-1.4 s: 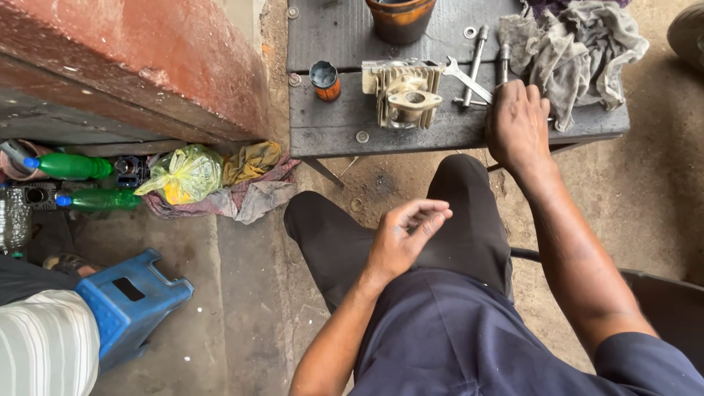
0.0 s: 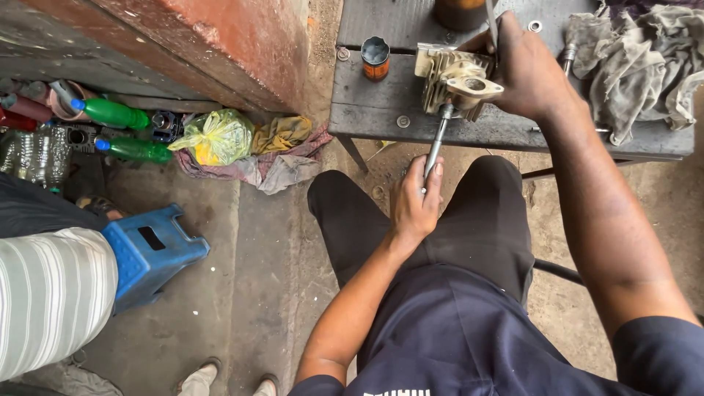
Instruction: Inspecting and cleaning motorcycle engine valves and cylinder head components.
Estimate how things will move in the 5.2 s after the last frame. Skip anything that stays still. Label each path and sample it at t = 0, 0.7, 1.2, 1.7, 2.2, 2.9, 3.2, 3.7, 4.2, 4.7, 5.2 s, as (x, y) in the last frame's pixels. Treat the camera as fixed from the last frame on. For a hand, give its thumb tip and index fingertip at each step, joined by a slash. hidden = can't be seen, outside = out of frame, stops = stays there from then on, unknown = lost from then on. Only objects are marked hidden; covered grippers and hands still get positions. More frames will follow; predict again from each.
finned metal cylinder head: (456, 80) (456, 74) (454, 74) (454, 73) (454, 75) (454, 75) (450, 74) (450, 75) (445, 75) (439, 81) (436, 79)
T-handle socket wrench: (436, 145) (430, 135) (426, 138) (424, 138) (425, 140) (425, 139) (430, 135) (431, 136) (440, 125) (428, 139) (432, 138)
silver open-end spanner: (492, 26) (503, 26) (500, 25) (504, 24) (501, 106) (483, 109) (472, 118) (486, 115) (468, 111) (486, 113) (445, 125)
left hand: (440, 166)/(441, 161) (429, 156)/(420, 144) (412, 147)/(440, 143) (408, 146)/(440, 142) (404, 149)/(439, 142) (406, 146)/(440, 141) (426, 156)/(423, 143) (428, 165)/(417, 139) (414, 160)/(418, 124) (428, 164)/(422, 136) (433, 160)/(426, 152)
right hand: (457, 94)/(492, 36) (441, 90)/(490, 34) (438, 90)/(491, 43) (440, 91)/(493, 38) (507, 93)/(500, 110) (464, 109)/(476, 93) (453, 114)/(465, 115) (468, 112)/(479, 113) (449, 108)/(452, 101) (454, 111)/(478, 113) (446, 122)/(457, 118)

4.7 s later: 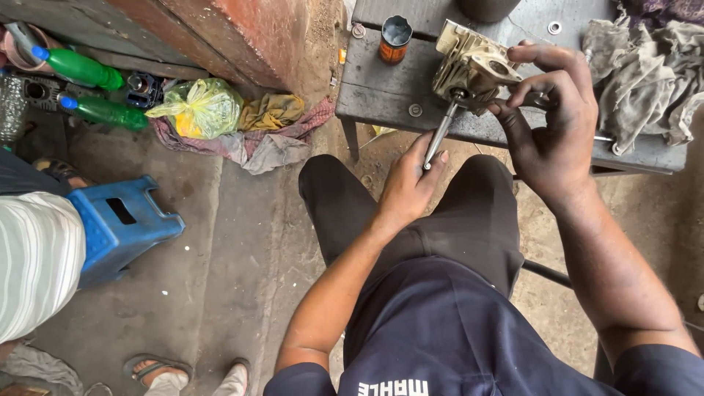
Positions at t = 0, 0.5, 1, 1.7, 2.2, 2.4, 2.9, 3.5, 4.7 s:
finned metal cylinder head: (474, 66) (467, 66) (480, 64) (479, 66) (480, 55) (483, 64) (478, 60) (489, 53) (475, 64)
T-handle socket wrench: (441, 131) (443, 131) (448, 130) (448, 125) (446, 112) (444, 123) (440, 120) (453, 118) (431, 142)
silver open-end spanner: (526, 102) (475, 114) (474, 115) (478, 119) (492, 123) (520, 132) (594, 26) stops
left hand: (445, 154)/(441, 126) (449, 151)/(440, 143) (437, 165)/(435, 144) (430, 156)/(426, 141) (420, 145)/(424, 126) (453, 151)/(450, 140) (436, 135)/(451, 136) (451, 145)/(435, 121) (427, 155)/(440, 151)
right hand: (488, 99)/(516, 102) (472, 111)/(487, 108) (477, 128)/(479, 132) (486, 132)/(484, 134) (489, 141)/(497, 147) (534, 143)/(540, 157) (569, 72)/(554, 77) (458, 86)/(518, 5) (462, 71)/(512, 16)

